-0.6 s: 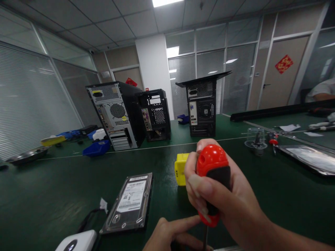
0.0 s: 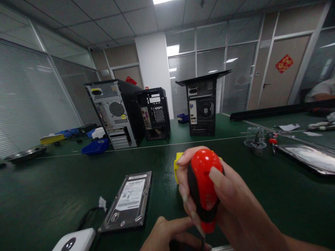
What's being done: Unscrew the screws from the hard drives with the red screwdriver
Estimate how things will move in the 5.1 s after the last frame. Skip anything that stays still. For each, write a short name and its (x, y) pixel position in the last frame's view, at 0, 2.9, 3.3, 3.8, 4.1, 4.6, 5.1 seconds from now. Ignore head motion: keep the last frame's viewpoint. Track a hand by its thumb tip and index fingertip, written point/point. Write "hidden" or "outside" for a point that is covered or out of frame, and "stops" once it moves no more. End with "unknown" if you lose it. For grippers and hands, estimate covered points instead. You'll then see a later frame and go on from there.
red and black screwdriver: (205, 195) (209, 190) (210, 190) (210, 191) (209, 191) (211, 192) (212, 187)
left hand: outside/(213, 230) outside/(213, 227) outside/(214, 229) outside/(213, 227) outside/(211, 223) outside/(205, 210) outside/(202, 208)
right hand: (207, 166)/(178, 169) (179, 202)/(183, 163) (186, 200)/(185, 165) (181, 195)/(185, 163) (187, 182)/(185, 165) (187, 183)/(189, 166) (193, 170)/(191, 158)

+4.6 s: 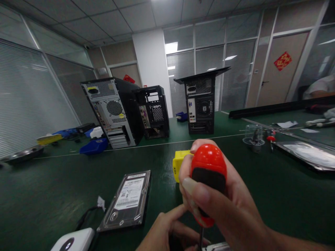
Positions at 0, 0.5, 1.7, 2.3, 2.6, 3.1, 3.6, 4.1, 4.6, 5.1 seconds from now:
red and black screwdriver: (208, 191) (209, 186) (204, 184) (204, 186) (205, 186) (203, 185) (202, 190) (201, 188) stops
left hand: outside/(203, 208) outside/(200, 205) outside/(203, 207) outside/(203, 209) outside/(200, 207) outside/(200, 208) outside/(202, 209) outside/(206, 217) outside/(201, 211) outside/(204, 242)
right hand: (182, 183)/(186, 165) (189, 169)/(188, 157) (188, 169)/(187, 161) (186, 174)/(188, 163) (188, 174)/(187, 160) (189, 177)/(187, 161) (181, 170)/(184, 162) (183, 179)/(183, 161) (184, 173)/(186, 160) (184, 186)/(184, 161)

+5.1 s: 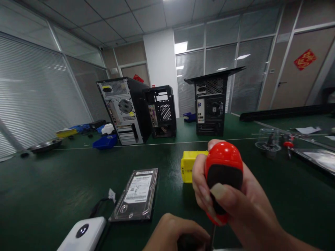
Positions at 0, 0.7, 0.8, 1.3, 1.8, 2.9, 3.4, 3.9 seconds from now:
red and black screwdriver: (222, 188) (219, 188) (220, 190) (223, 192) (232, 188) (227, 195) stops
left hand: outside/(212, 247) outside outside outside outside outside outside outside
right hand: (209, 186)/(200, 162) (222, 155)/(198, 165) (221, 157)/(198, 164) (199, 178)/(199, 168) (212, 174)/(207, 163) (251, 175)/(199, 166) (231, 184)/(204, 166) (230, 173)/(204, 163)

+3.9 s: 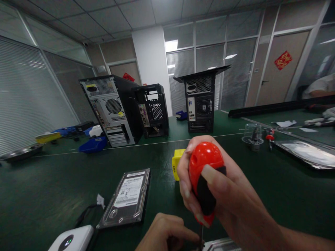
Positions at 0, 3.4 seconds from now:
red and black screwdriver: (206, 189) (191, 188)
right hand: (205, 166)/(185, 159) (197, 161)/(177, 156)

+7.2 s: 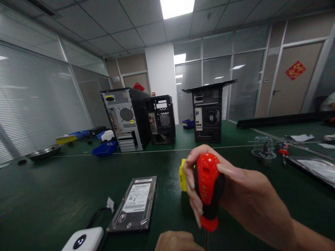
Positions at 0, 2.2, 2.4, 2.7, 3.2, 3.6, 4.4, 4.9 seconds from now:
right hand: (210, 159)/(190, 167) (208, 161)/(189, 162) (208, 149)/(186, 162) (204, 161)/(189, 168) (205, 162)/(189, 169) (206, 159)/(190, 166) (208, 157)/(193, 164) (210, 161)/(194, 166)

